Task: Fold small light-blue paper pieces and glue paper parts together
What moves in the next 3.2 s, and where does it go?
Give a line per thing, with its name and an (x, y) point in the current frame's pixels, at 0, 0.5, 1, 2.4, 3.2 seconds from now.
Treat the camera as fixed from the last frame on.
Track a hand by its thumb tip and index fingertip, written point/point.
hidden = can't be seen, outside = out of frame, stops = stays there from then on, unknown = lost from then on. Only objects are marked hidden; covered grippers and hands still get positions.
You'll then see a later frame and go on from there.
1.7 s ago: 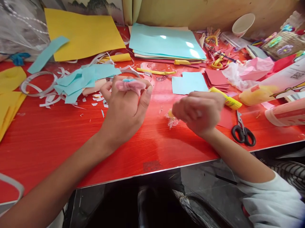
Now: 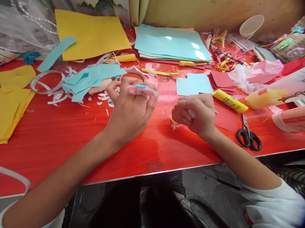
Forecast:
translucent glue tube with yellow end: (185, 117) (196, 112) (205, 104) (210, 90) (194, 97)
left hand: (156, 95)/(156, 95) (156, 93)/(157, 94) (155, 96)/(154, 97) (155, 101)/(155, 94) (156, 101)/(157, 95)
right hand: (182, 103)/(199, 119) (201, 98)/(216, 117) (239, 75)/(248, 97) (202, 69)/(217, 70) (193, 88)/(193, 89)

